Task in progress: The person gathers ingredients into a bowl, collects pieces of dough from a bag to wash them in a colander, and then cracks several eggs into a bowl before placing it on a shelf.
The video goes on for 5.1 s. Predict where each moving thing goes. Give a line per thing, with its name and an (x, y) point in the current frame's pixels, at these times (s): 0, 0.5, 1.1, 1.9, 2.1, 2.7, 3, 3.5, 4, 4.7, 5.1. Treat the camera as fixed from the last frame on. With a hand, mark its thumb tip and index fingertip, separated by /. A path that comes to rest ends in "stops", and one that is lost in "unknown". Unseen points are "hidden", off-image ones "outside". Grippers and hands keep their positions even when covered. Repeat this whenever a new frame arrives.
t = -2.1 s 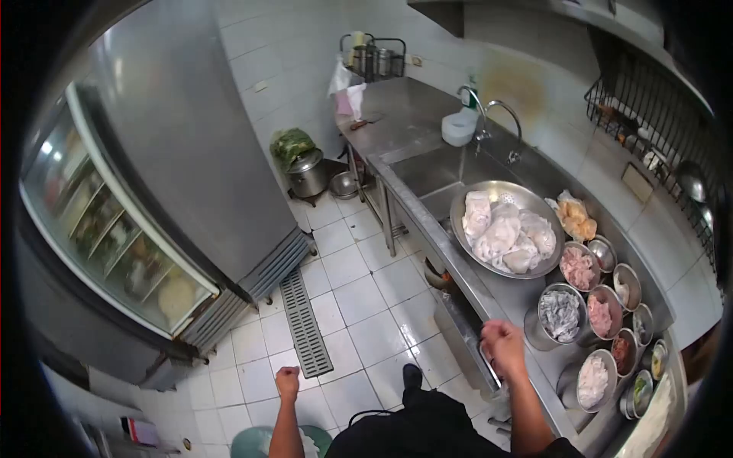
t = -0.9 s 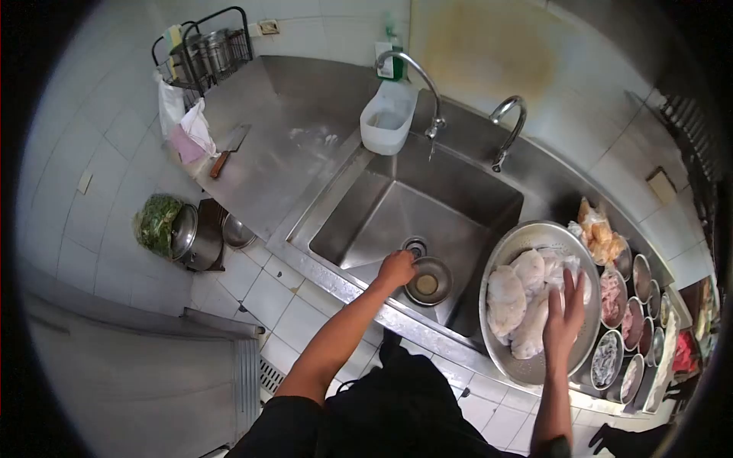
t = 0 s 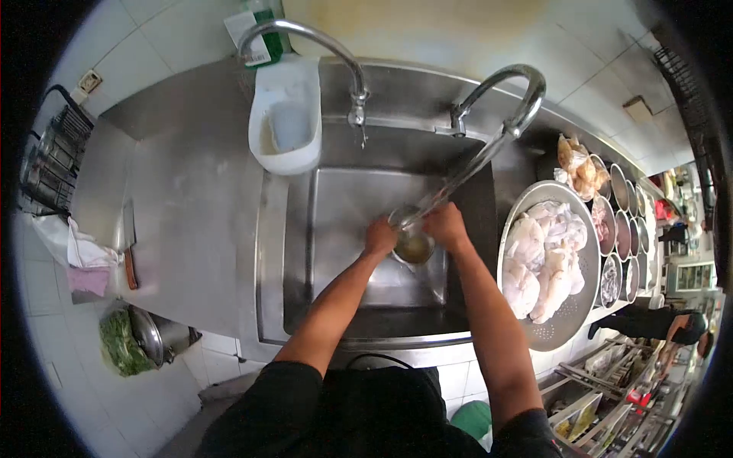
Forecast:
small steel bowl: (412, 240) (398, 237) (392, 239) (451, 232) (398, 247) (375, 199) (313, 133) (281, 104) stops
steel mixing bowl: hidden hidden hidden (402, 243) (409, 250) (412, 254) (406, 256) (421, 213) (401, 222) (407, 201) (433, 240)
left hand: (393, 230)/(387, 223) (376, 253)/(379, 253) (353, 224)/(385, 228) (380, 248)/(385, 246) (391, 247)/(390, 241) (388, 252)/(383, 244) (384, 258)/(381, 252) (390, 223)/(391, 216) (374, 227)/(380, 224) (382, 208)/(376, 198) (399, 234)/(399, 220)
right hand: (427, 219)/(429, 216) (423, 219)/(427, 215) (422, 220)/(424, 207) (477, 221)/(477, 212) (436, 255)/(430, 244) (409, 206)/(399, 181) (351, 143)/(363, 140) (389, 211)/(389, 214) (385, 253)/(391, 258) (393, 210)/(394, 200) (422, 227)/(427, 222)

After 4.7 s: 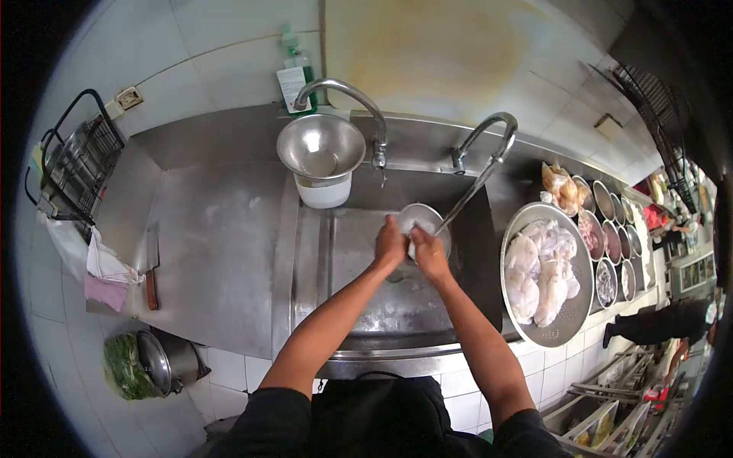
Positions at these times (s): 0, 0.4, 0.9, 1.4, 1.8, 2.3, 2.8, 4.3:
large metal colander of pale pieces: (546, 274) (546, 274) (546, 274) (546, 274) (546, 274) (546, 274) (547, 276) (403, 283)
small steel bowl: (321, 148) (321, 148) (321, 148) (321, 148) (321, 148) (286, 161) (221, 241) (224, 241)
steel mixing bowl: (421, 229) (444, 260) (423, 250) (392, 222) (326, 147) (285, 152) (222, 237) (223, 237)
left hand: (402, 235)/(395, 227) (417, 256)/(415, 245) (401, 259)/(397, 256) (365, 237)/(369, 229) (295, 156)/(278, 152) (259, 179)/(253, 179) (216, 259)/(219, 263) (343, 285)/(338, 282)
right hand: (412, 234)/(412, 227) (435, 249)/(438, 247) (437, 228)/(440, 229) (445, 235)/(445, 222) (427, 274)/(426, 266) (435, 333)/(433, 327) (567, 336)/(561, 339) (462, 295)/(461, 291)

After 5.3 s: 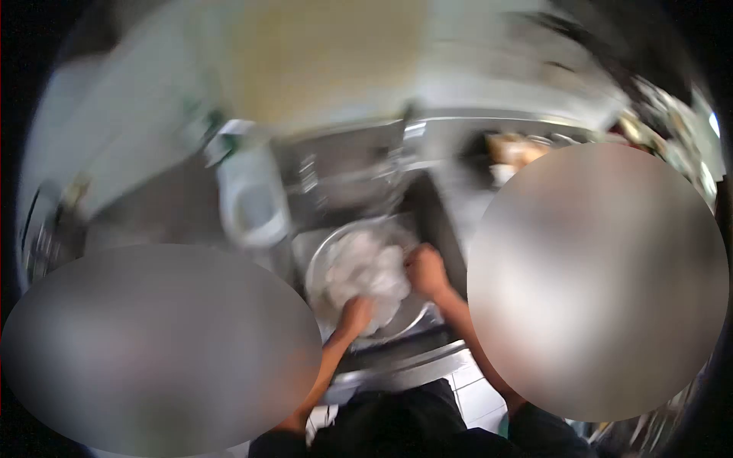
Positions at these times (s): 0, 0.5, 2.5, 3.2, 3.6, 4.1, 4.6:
large metal colander of pale pieces: (369, 278) (385, 293) hidden hidden hidden hidden hidden
left hand: (369, 306)/(367, 305) (378, 330)/(377, 324) (661, 301)/(661, 298) (659, 292)/(658, 291) (647, 299)/(645, 299) (634, 306)/(631, 308) (631, 310)/(628, 312)
right hand: (410, 267)/(407, 265) (511, 357)/(511, 350) (585, 385)/(584, 385) (630, 335)/(629, 337) (632, 316)/(630, 318) (623, 319)/(621, 324) (631, 315)/(629, 319)

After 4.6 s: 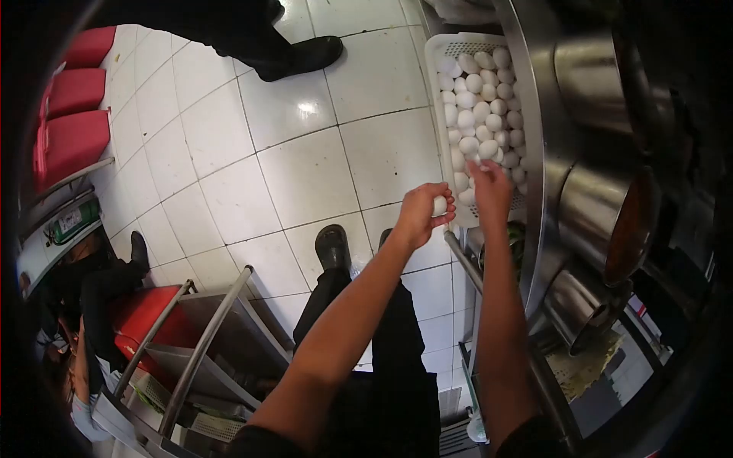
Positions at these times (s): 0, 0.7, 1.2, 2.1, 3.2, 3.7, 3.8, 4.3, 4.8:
handful of white eggs: (440, 205) (425, 219) (424, 217) (398, 205) (409, 204) (419, 213) (420, 214) (404, 237) (352, 322)
white egg: hidden hidden hidden hidden hidden hidden hidden (475, 180) (456, 286)
left hand: (445, 186)/(447, 185) (429, 224)/(439, 193) (433, 180)/(444, 189) (379, 173)/(413, 185) (369, 162)/(417, 162) (381, 178)/(422, 178) (381, 179)/(421, 178) (369, 201)/(406, 201) (292, 276)/(336, 276)
right hand: (469, 168)/(481, 165) (456, 172)/(464, 164) (454, 182)/(460, 180) (494, 131)/(497, 111) (424, 216)/(433, 200) (448, 210)/(452, 203) (458, 213)/(454, 203) (473, 186)/(481, 170) (462, 278)/(466, 258)

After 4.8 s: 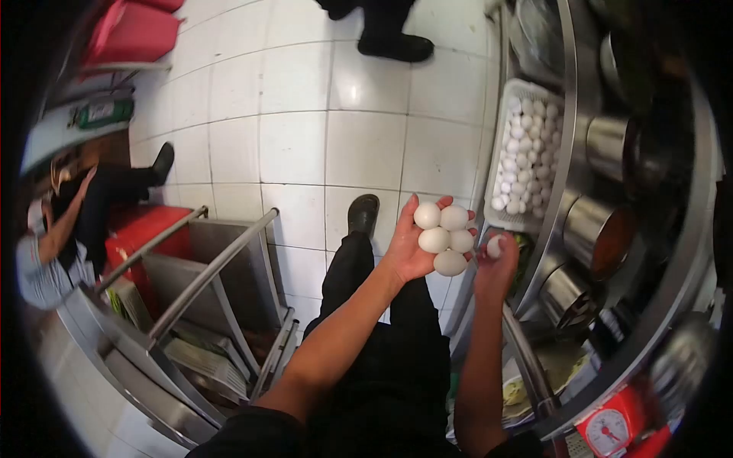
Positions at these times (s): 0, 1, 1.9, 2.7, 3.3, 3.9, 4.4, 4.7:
handful of white eggs: (446, 235) outside outside outside outside outside outside outside
white egg: (495, 246) outside outside outside hidden hidden hidden hidden
left hand: (410, 193)/(449, 199) outside outside outside outside outside outside outside
right hand: (502, 240)/(504, 230) outside outside outside outside outside outside outside

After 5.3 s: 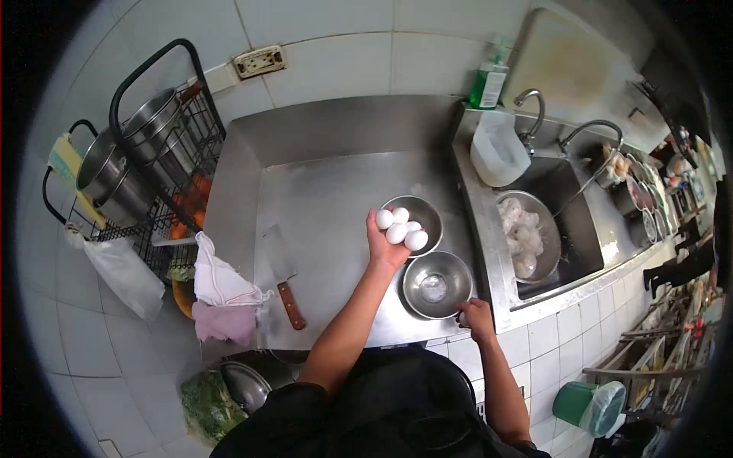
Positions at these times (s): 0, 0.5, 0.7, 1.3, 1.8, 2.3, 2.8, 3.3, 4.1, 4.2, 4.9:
white egg: hidden hidden hidden (480, 293) (477, 275) (458, 273) (442, 278) (437, 278) (434, 279) (434, 281) (521, 289)
white egg: hidden hidden hidden (397, 245) (442, 274) (434, 280) (426, 276) hidden hidden hidden (443, 273)
left hand: (371, 212)/(393, 210) (388, 204)/(393, 207) (403, 210)/(399, 210) (399, 228)/(397, 230) (435, 257)/(445, 261) (445, 269)/(446, 261) (440, 287)/(438, 275) (438, 286)/(435, 273) (436, 285)/(437, 270) (435, 285)/(436, 271) (449, 256)/(450, 257)
right hand: (459, 305)/(459, 310) (460, 300)/(462, 307) (462, 296)/(463, 301) (478, 296)/(477, 283) (464, 283)/(477, 264) (467, 265)/(457, 262) (446, 288)/(439, 276) (444, 287)/(439, 270) (450, 283)/(441, 269) (451, 284)/(442, 270) (526, 296)/(523, 286)

